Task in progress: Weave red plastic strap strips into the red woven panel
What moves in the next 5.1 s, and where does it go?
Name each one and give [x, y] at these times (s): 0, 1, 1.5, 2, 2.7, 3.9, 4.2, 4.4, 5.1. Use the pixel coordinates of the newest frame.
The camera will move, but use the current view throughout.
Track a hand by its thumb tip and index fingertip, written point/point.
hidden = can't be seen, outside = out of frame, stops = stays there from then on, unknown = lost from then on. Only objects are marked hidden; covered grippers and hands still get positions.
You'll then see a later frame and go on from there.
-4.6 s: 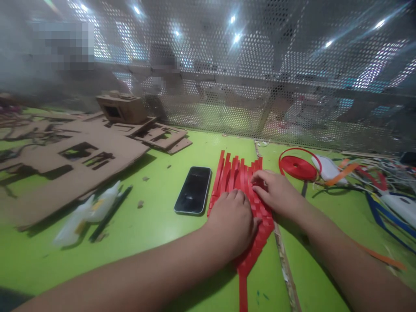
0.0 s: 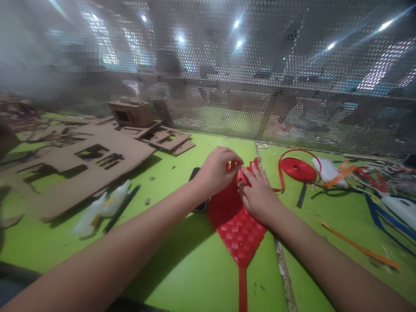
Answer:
long red plastic strap strip: [242, 171] [269, 190] [270, 189] [270, 190] [272, 186] [267, 189] stops
left hand: [238, 165]/[242, 167] [225, 202]/[230, 199] [229, 198]/[233, 204] [228, 187]/[233, 185] [221, 185]/[227, 188] [228, 176]/[231, 167] [221, 189]/[228, 188] [220, 192]/[227, 192] [225, 191]/[222, 193]
right hand: [240, 192]/[238, 188] [241, 186]/[239, 189] [241, 186]/[239, 188] [239, 185]/[238, 188] [235, 191]/[230, 188] [234, 196]/[228, 192] [235, 193]/[231, 192] stops

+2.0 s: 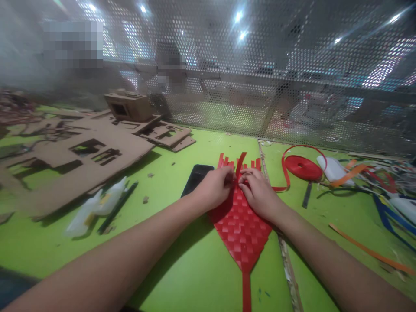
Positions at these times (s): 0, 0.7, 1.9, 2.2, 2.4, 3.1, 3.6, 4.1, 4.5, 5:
left hand: [230, 186]/[235, 184] [223, 183]/[230, 186] [231, 174]/[234, 165] [223, 187]/[230, 186] [221, 191]/[229, 191] [227, 190]/[224, 191] [226, 186]/[227, 187] [221, 179]/[223, 182] [223, 174]/[225, 155] [226, 168]/[227, 150]
right hand: [242, 184]/[240, 187] [238, 190]/[232, 187] [237, 195]/[230, 191] [237, 192]/[233, 191] [239, 191]/[235, 190] [238, 192]/[234, 192] [238, 192]/[233, 190] [234, 196]/[224, 189] stops

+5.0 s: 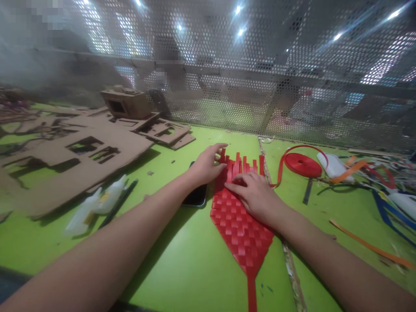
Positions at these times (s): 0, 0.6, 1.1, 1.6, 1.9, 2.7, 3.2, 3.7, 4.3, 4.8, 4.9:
red woven strap panel: [240, 220] [240, 220] [239, 219] [240, 220] [240, 220] [240, 220] [240, 220] [239, 220] [241, 220] [253, 216] [253, 215]
long red plastic strap strip: [273, 185] [273, 187] [273, 186] [273, 185] [274, 186] [273, 185] [273, 186] [272, 184] [272, 177] stops
left hand: [226, 165]/[227, 147] [223, 155]/[221, 144] [224, 173]/[226, 171] [221, 173]/[226, 177] [222, 176]/[224, 178] [222, 179]/[224, 174] [220, 176]/[223, 175] [222, 181]/[220, 184] [213, 183]/[207, 184] [255, 246]/[250, 187] [254, 244]/[249, 186]
right hand: [235, 193]/[225, 187] [235, 192]/[225, 184] [236, 191]/[226, 184] [235, 191]/[226, 184] [235, 192]/[226, 184] [235, 191]/[227, 184] [236, 191]/[227, 185] [236, 191]/[226, 184] [238, 189]/[230, 181] [269, 183]/[265, 179] [271, 183]/[266, 181]

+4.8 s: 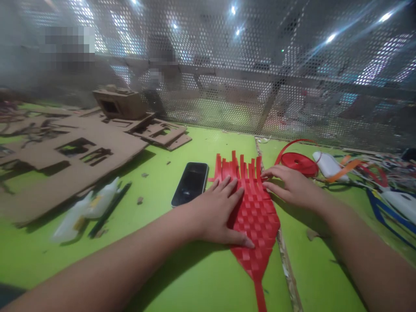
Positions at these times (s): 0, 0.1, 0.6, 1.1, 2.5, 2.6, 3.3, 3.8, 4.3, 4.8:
red woven strap panel: [250, 217] [250, 217] [249, 215] [248, 214] [248, 206] [247, 207] [246, 207] [245, 207] stops
left hand: [251, 248]/[247, 187] [251, 246]/[246, 187] [254, 244]/[242, 181] [251, 240]/[241, 182] [260, 241]/[240, 193] [260, 242]/[240, 195] [255, 244]/[244, 203] [257, 238]/[235, 193] [258, 235]/[229, 186] [256, 236]/[226, 185]
right hand: [266, 183]/[262, 179] [268, 183]/[263, 181] [263, 182]/[264, 183] [265, 185]/[263, 185] [263, 183]/[266, 177] [263, 181]/[267, 174] [247, 188]/[243, 184] [244, 190]/[243, 187] [243, 190]/[243, 187] [263, 189]/[259, 189]

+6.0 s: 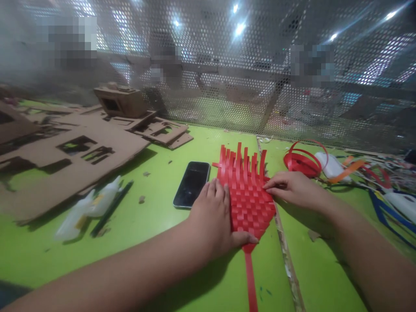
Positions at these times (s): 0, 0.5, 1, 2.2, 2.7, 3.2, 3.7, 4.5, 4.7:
left hand: [258, 236]/[229, 187] [257, 238]/[232, 188] [260, 237]/[233, 187] [261, 237]/[234, 186] [259, 239]/[233, 186] [259, 238]/[233, 186] [257, 236]/[233, 187] [220, 167]/[226, 160] [221, 169]/[224, 165]
right hand: [270, 190]/[264, 192] [267, 198]/[265, 206] [254, 198]/[249, 189] [253, 197]/[246, 186] [251, 197]/[245, 187] [251, 197]/[245, 185] [251, 196]/[245, 186] stops

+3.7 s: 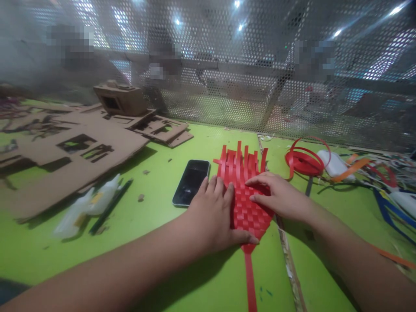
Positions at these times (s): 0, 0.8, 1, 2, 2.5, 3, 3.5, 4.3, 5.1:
left hand: [257, 236]/[233, 186] [220, 166]/[226, 159] [221, 167]/[224, 163] [216, 172]/[217, 171] [219, 174]/[221, 178] [226, 180]/[223, 174] [237, 206]/[226, 181] [242, 195]/[226, 183] [233, 200]/[217, 187]
right hand: [252, 195]/[245, 185] [251, 197]/[247, 186] [252, 198]/[247, 187] [252, 200]/[259, 173] [252, 199]/[267, 186] [253, 200]/[259, 177] [253, 199]/[259, 184] stops

